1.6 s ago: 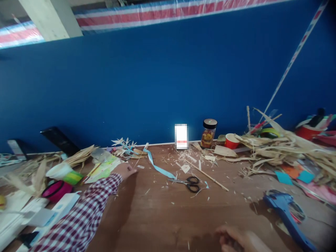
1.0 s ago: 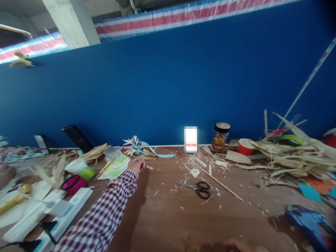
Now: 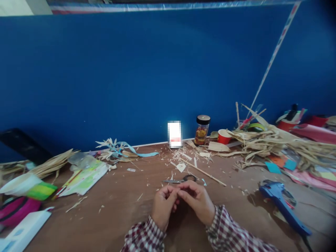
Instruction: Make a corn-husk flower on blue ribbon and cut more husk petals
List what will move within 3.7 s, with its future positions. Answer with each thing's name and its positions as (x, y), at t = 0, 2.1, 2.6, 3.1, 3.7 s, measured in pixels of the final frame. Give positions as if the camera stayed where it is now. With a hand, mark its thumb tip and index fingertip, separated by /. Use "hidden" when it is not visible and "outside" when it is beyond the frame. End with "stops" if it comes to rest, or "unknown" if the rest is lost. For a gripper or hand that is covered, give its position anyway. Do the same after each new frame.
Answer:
left hand: (177, 188)/(177, 196) (151, 160)/(147, 152) (150, 150)/(149, 153) (153, 147)/(154, 137) (155, 141)/(155, 125)
right hand: (179, 191)/(177, 189) outside unknown

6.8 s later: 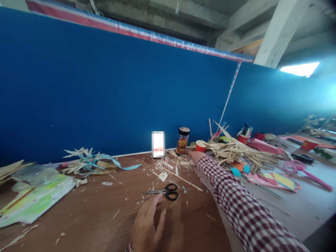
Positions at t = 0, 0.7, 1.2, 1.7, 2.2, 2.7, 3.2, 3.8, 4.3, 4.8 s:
broad corn husk piece: hidden (149, 206) (150, 208) (152, 209) (152, 210) (152, 211) (152, 212) (149, 208) (152, 209) (154, 211)
small narrow husk strip: (176, 171) (176, 171) (176, 171) hidden hidden hidden hidden (160, 184) (152, 195) (152, 197)
left hand: (162, 212)/(161, 195) (152, 196)/(151, 187) (150, 195)/(156, 195) (152, 198)/(153, 197) (153, 198)/(154, 198) (154, 198)/(155, 198) (154, 199)/(156, 199) (150, 196)/(153, 197) (152, 197)/(157, 197) (156, 200)/(160, 197)
right hand: (189, 158)/(190, 155) (154, 189)/(157, 189) (157, 189)/(160, 192) (172, 166)/(172, 168) unknown

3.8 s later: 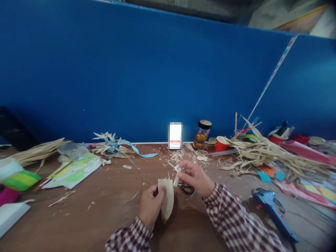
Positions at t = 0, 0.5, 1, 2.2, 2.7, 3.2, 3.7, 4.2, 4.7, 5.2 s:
broad corn husk piece: (166, 198) (169, 200) (170, 203) (170, 205) (177, 198) (171, 186) (169, 180) (160, 174) (173, 183) (176, 181)
small narrow husk strip: (177, 176) (169, 185) (168, 187) hidden hidden hidden hidden hidden (195, 165) (195, 165)
left hand: (167, 186)/(169, 187) (169, 187)/(173, 188) (173, 190)/(176, 189) (167, 187)/(164, 179) (172, 190)/(168, 181) (167, 186)/(164, 190) (162, 183)/(161, 186) (156, 178)/(154, 179) (166, 186)/(165, 187) (167, 184)/(167, 184)
right hand: (178, 173)/(178, 170) (175, 181)/(174, 182) (174, 186)/(173, 185) (170, 191)/(172, 179) (174, 192)/(174, 180) (182, 176)/(182, 167) (172, 180)/(172, 182) (190, 164)/(191, 164) (170, 181)/(169, 181) (172, 180)/(172, 180)

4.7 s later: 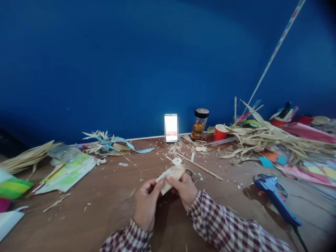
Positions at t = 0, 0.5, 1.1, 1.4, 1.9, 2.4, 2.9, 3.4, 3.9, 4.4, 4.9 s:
black-handled scissors: (184, 175) (184, 175) (184, 175) (184, 175) (184, 175) (184, 175) (184, 175) (185, 169) (170, 190) (169, 193) (166, 191)
broad corn husk piece: (170, 177) (173, 175) (172, 177) (172, 177) (171, 177) (170, 179) (158, 174) (152, 172) (145, 169) (150, 172) (154, 175)
left hand: (162, 181)/(162, 182) (164, 179)/(164, 179) (167, 182)/(164, 185) (164, 180)/(163, 180) (168, 183)/(166, 182) (167, 183)/(167, 184) (158, 177)/(157, 177) (154, 175)/(151, 173) (142, 170)/(142, 170) (147, 173)/(148, 172) (153, 176)/(153, 174)
right hand: (166, 176)/(165, 176) (169, 174)/(169, 174) (167, 178)/(167, 176) (168, 176)/(168, 174) (167, 179)/(166, 178) (166, 179)/(166, 179) (182, 170)/(181, 171) (188, 173)/(182, 165) (178, 195)/(172, 180) (171, 200)/(166, 191) (171, 200)/(164, 191)

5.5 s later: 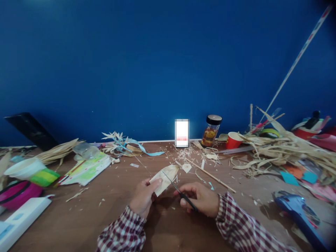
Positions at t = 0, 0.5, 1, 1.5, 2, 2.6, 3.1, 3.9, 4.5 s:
black-handled scissors: (181, 193) (180, 193) (181, 193) (180, 193) (180, 193) (180, 192) (189, 178) (184, 185) (180, 197)
broad corn husk piece: (164, 179) (163, 179) (163, 179) (163, 177) (164, 179) (164, 179) (161, 180) (154, 174) (152, 173)
left hand: (164, 179)/(163, 179) (164, 179)/(162, 179) (162, 179)/(160, 179) (162, 179)/(158, 181) (163, 181)/(159, 181) (163, 181)/(160, 182) (164, 178)/(161, 178) (156, 174)/(154, 172) (154, 174)/(152, 170)
right hand: (179, 203)/(174, 196) (179, 202)/(174, 196) (179, 202)/(174, 196) (178, 201)/(175, 196) (178, 202)/(174, 196) (177, 199)/(174, 196) (187, 188)/(188, 176) (193, 192)/(188, 182) (188, 210)/(183, 190)

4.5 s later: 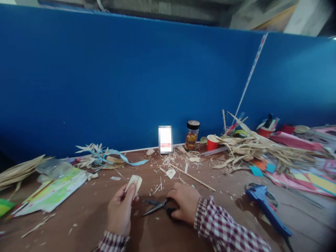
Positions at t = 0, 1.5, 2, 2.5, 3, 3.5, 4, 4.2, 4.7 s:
black-handled scissors: (162, 205) (168, 217) (168, 217) (168, 217) (168, 217) (168, 217) (168, 217) (168, 217) (162, 207)
broad corn husk piece: (134, 185) (161, 209) (162, 199) (161, 198) (159, 195) (161, 200) (165, 205) (155, 191) (136, 181)
left hand: (136, 185)/(134, 182) (158, 197)/(160, 194) (155, 195)/(157, 197) (154, 195)/(155, 195) (153, 193)/(153, 192) (158, 203)/(155, 191) (162, 208)/(166, 200) (154, 198)/(155, 187) (137, 186)/(135, 175)
right hand: (172, 218)/(166, 198) (163, 195)/(162, 196) (165, 189)/(164, 195) (166, 188)/(161, 196) (162, 193)/(165, 196) (166, 189)/(162, 191) (167, 189)/(167, 185) (169, 197)/(169, 196) (177, 218)/(175, 212)

